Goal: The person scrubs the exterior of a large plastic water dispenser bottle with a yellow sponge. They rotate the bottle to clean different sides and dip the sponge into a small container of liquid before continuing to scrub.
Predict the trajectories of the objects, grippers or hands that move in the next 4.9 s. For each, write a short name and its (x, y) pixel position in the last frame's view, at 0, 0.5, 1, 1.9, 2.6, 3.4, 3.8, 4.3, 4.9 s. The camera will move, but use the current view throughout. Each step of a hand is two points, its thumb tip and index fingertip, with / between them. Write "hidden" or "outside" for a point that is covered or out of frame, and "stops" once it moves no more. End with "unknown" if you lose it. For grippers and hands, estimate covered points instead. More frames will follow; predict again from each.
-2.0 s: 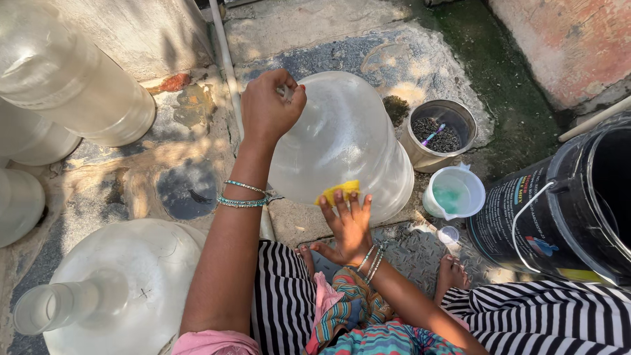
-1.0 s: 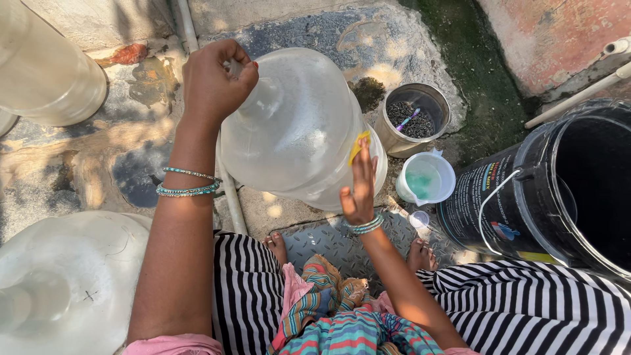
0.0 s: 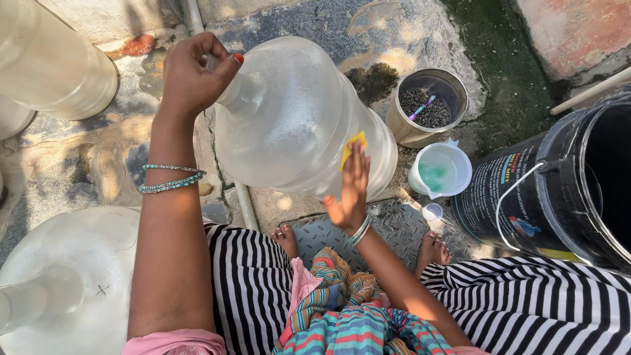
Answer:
yellow sponge: (353, 149) (389, 151) (391, 147) (345, 135) (374, 137) (399, 139) (390, 138) (403, 148) (422, 140)
left hand: (237, 60)/(223, 67) (236, 76)/(224, 78) (221, 86)/(216, 78) (225, 75)/(217, 66) (230, 67)/(229, 60) (218, 68)/(220, 63) (213, 69)/(216, 63) (214, 65)/(220, 57) (214, 61)/(214, 58)
right hand: (327, 193)/(352, 144) (383, 160)/(391, 139) (385, 155)/(397, 141) (345, 184)/(352, 142) (421, 166)/(381, 160) (387, 151)/(401, 131) (371, 166)/(390, 139) (411, 156)/(403, 147) (425, 147)/(427, 142)

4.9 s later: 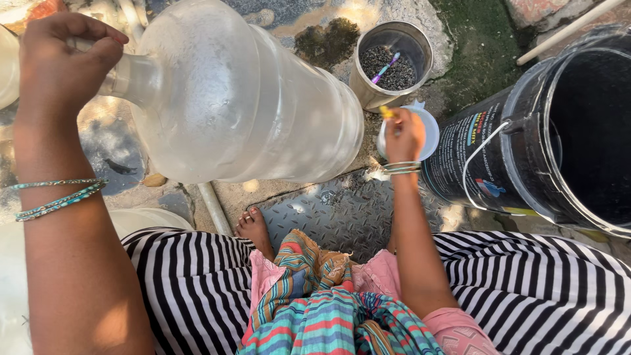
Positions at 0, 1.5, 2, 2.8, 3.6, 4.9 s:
large clear plastic water bottle: (242, 99) (239, 97) (236, 103) (242, 103) (233, 106) (225, 116)
yellow sponge: (386, 112) (279, 115) (294, 111) (318, 106) (258, 64) (255, 172)
left hand: (112, 41)/(113, 37) (117, 41)/(115, 36) (102, 48)/(95, 40) (129, 57)/(115, 57) (138, 49)/(127, 48) (159, 61)/(169, 63)
right hand: (390, 120)/(392, 114) (266, 182)/(276, 128) (388, 141)/(345, 134) (308, 139)/(320, 107) (266, 126)/(272, 73) (226, 221)/(238, 170)

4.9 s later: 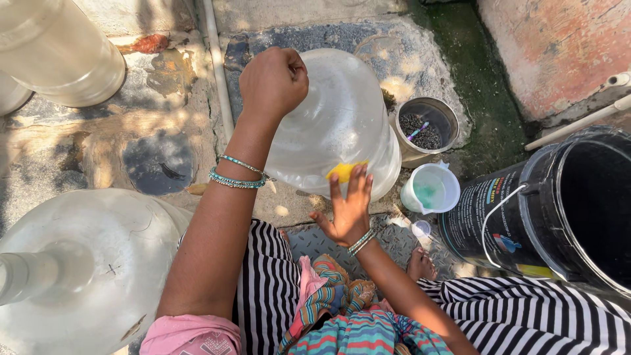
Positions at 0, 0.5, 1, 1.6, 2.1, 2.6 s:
large clear plastic water bottle: (327, 123) (327, 128) (324, 129) (332, 115) (340, 118) (349, 117)
yellow sponge: (346, 172) (342, 110) (359, 84) (335, 133) (372, 161) (410, 143)
left hand: (293, 73)/(298, 75) (297, 77)/(297, 79) (319, 77)/(319, 70) (313, 74)/(306, 72) (312, 70)/(307, 68) (311, 81)/(305, 77)
right hand: (309, 210)/(333, 167) (303, 162)/(316, 109) (321, 125)/(341, 78) (315, 190)/(319, 142) (343, 208)/(368, 164) (423, 145)/(418, 130)

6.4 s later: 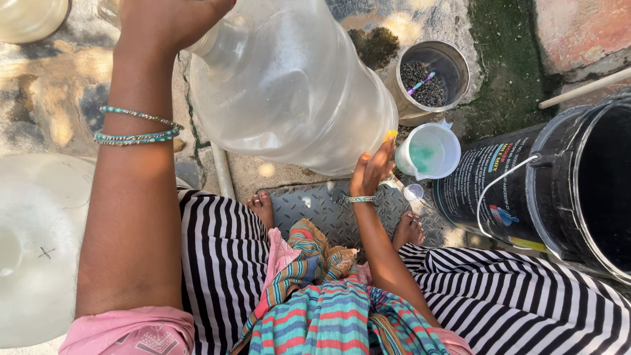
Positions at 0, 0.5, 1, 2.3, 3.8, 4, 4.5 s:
large clear plastic water bottle: hidden hidden (272, 82) (310, 107) (322, 100) (316, 101) (316, 109)
yellow sponge: (390, 136) (375, 133) hidden (430, 133) hidden hidden (434, 144)
right hand: (366, 144)/(394, 131) (347, 151)/(375, 133) (383, 118)/(373, 119) (433, 128)/(434, 130) (424, 144)/(388, 135) (399, 131)/(384, 139) (436, 145)/(432, 139)

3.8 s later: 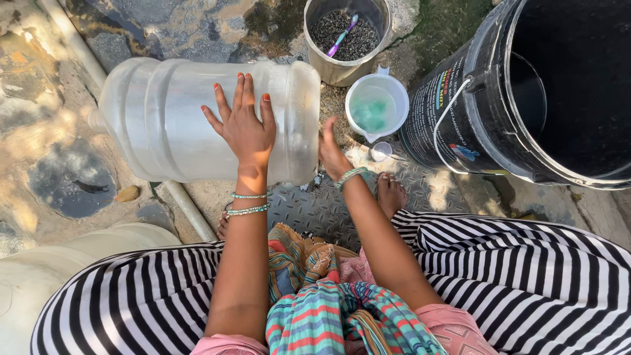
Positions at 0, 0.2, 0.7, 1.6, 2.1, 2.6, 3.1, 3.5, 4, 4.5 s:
large clear plastic water bottle: (209, 120) (204, 123) (206, 131) (202, 137) (193, 135) (205, 127) (210, 134) (219, 129) (228, 120) (231, 115)
yellow sponge: hidden hidden (366, 107) (361, 104) (347, 88) (235, 121) (243, 83) (169, 140) (279, 76) (272, 76)
left hand: (265, 95)/(248, 76) (261, 95)/(242, 77) (329, 118)/(323, 89) (325, 149)/(322, 131) (245, 125)/(198, 96) (174, 115)/(141, 93) (160, 127)/(131, 124) (131, 134)/(139, 124) (143, 121)/(158, 114) (163, 119)/(157, 107)
right hand: (341, 117)/(313, 118) (314, 114)/(310, 124) (368, 108)/(363, 103) (360, 105)/(361, 100) (345, 82)/(349, 83) (236, 137)/(237, 123) (251, 98)/(240, 74) (183, 164)/(173, 129) (261, 110)/(285, 68) (254, 109)/(275, 66)

